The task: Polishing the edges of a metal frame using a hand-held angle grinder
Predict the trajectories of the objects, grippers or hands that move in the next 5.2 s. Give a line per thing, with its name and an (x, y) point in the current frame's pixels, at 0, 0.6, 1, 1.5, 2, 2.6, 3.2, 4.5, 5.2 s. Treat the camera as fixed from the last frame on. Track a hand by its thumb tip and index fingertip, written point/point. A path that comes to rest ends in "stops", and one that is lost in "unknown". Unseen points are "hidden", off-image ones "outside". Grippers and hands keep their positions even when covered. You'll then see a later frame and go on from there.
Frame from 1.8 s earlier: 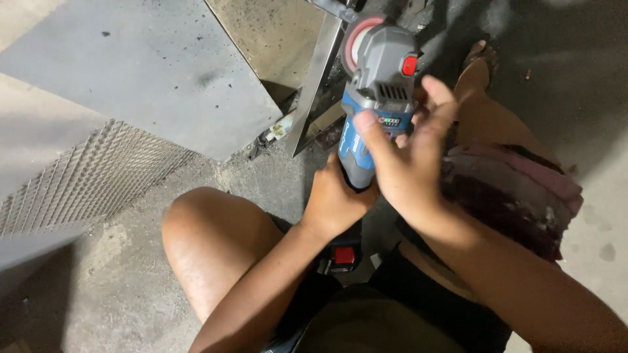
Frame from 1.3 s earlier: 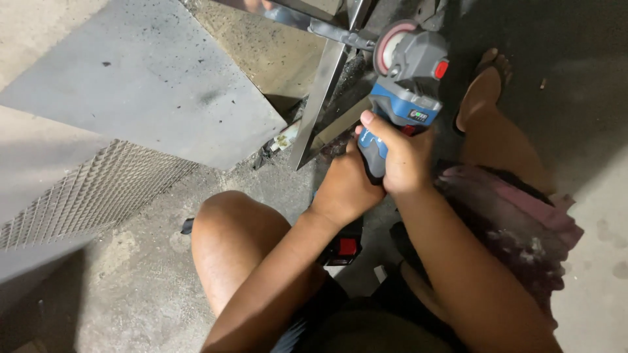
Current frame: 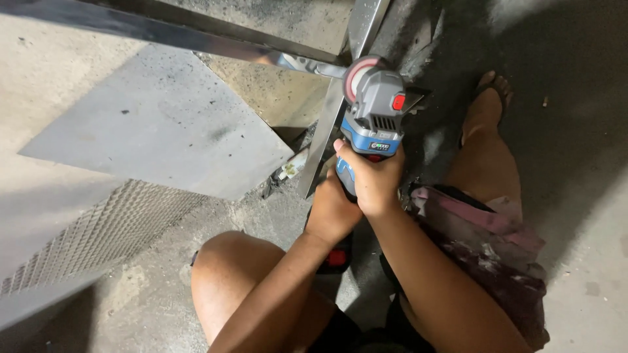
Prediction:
blue and grey cordless angle grinder: (367, 143) (369, 146) (369, 147) (368, 149) (367, 148) (360, 151) (355, 149) (354, 150) (348, 152)
left hand: (361, 204)/(340, 170) (361, 201)/(339, 168) (360, 203)/(337, 171) (360, 202)/(337, 172) (359, 204)/(337, 174) (353, 203)/(329, 170) (352, 199)/(325, 167) (355, 202)/(328, 171) (355, 201)/(326, 174)
right hand: (333, 138)/(359, 127) (334, 139)/(361, 128) (336, 142)/(359, 132) (336, 142)/(359, 132) (334, 144)/(359, 134) (328, 146)/(352, 136) (324, 147)/(349, 135) (318, 152)/(341, 136) (311, 156)/(336, 138)

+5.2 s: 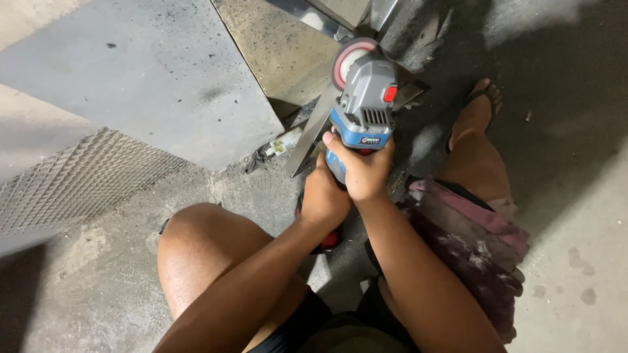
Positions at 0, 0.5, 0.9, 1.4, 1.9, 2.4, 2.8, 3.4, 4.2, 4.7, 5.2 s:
blue and grey cordless angle grinder: (356, 135) (352, 135) (354, 135) (359, 134) (357, 133) (361, 132) (369, 125) (367, 123) (362, 126) stops
right hand: (321, 132)/(348, 118) (313, 137)/(347, 116) (313, 135)/(349, 115) (327, 129)/(351, 118) (322, 127)/(348, 114) (332, 125)/(350, 119) (341, 114)/(362, 112) (339, 113)/(358, 110) (335, 118)/(354, 111) stops

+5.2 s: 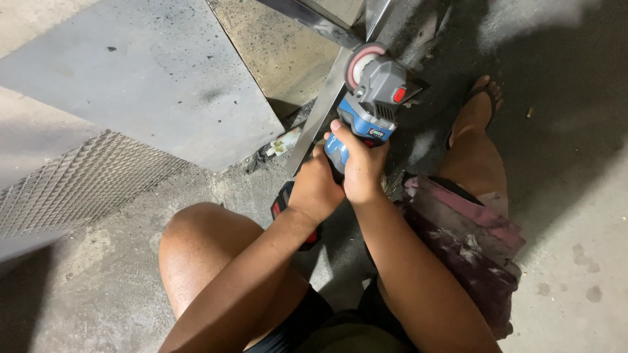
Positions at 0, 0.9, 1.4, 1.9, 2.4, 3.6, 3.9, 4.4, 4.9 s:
blue and grey cordless angle grinder: (359, 127) (355, 127) (372, 130) (384, 140) (376, 137) (373, 132) (364, 124) stops
left hand: (346, 178)/(323, 151) (354, 174)/(327, 145) (369, 188)/(342, 164) (373, 196)/(355, 171) (366, 195)/(349, 171) (369, 192)/(342, 167) (366, 186)/(335, 155) (357, 182)/(330, 147) (357, 182)/(329, 148)
right hand: (333, 118)/(350, 112) (317, 124)/(344, 107) (335, 138)/(365, 118) (532, 167)/(533, 179) (532, 186)/(525, 201) (335, 124)/(354, 124) (333, 121)/(347, 122) (339, 119)/(351, 119) (328, 119)/(347, 114)

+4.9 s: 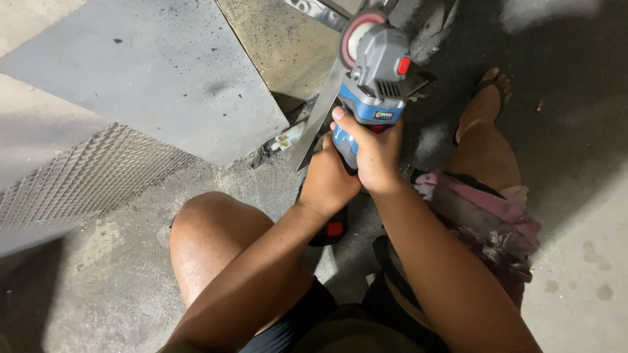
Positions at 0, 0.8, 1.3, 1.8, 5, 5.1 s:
left hand: (362, 170)/(333, 137) (359, 170)/(332, 144) (357, 171)/(331, 144) (354, 165)/(329, 136) (317, 203)/(299, 176) (327, 196)/(306, 159)
right hand: (333, 106)/(352, 101) (331, 107)/(347, 99) (330, 111)/(348, 101) (329, 104)/(350, 96) (335, 109)/(354, 98) (335, 102)/(367, 99)

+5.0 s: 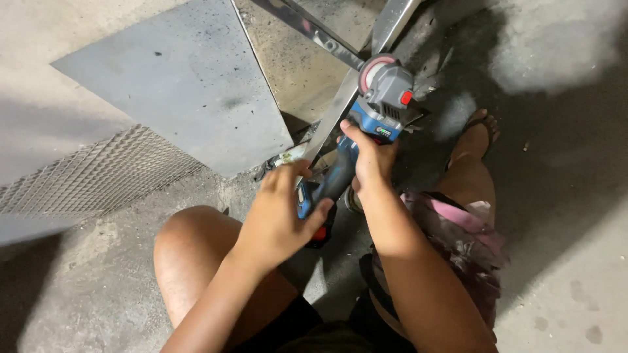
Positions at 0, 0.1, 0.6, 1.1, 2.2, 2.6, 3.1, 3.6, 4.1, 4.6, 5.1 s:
left hand: (321, 206)/(307, 180) (331, 203)/(315, 167) (372, 189)/(355, 161) (371, 183)/(353, 162) (363, 179)/(344, 151) unknown

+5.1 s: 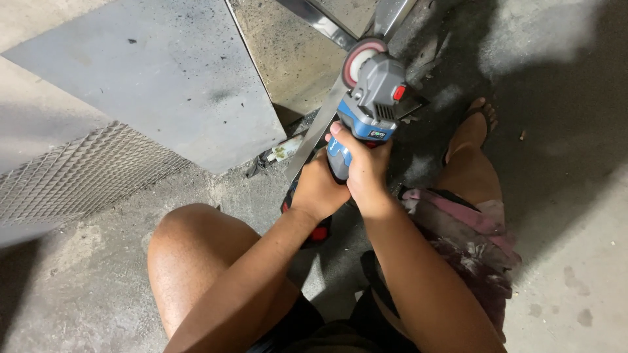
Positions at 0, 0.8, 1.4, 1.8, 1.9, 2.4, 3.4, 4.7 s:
right hand: (332, 121)/(355, 117) (322, 125)/(341, 117) (321, 122)/(345, 114) (332, 125)/(348, 120) (329, 123)/(351, 120) (319, 127)/(332, 121) (327, 127)/(347, 117) (342, 118)/(365, 117)

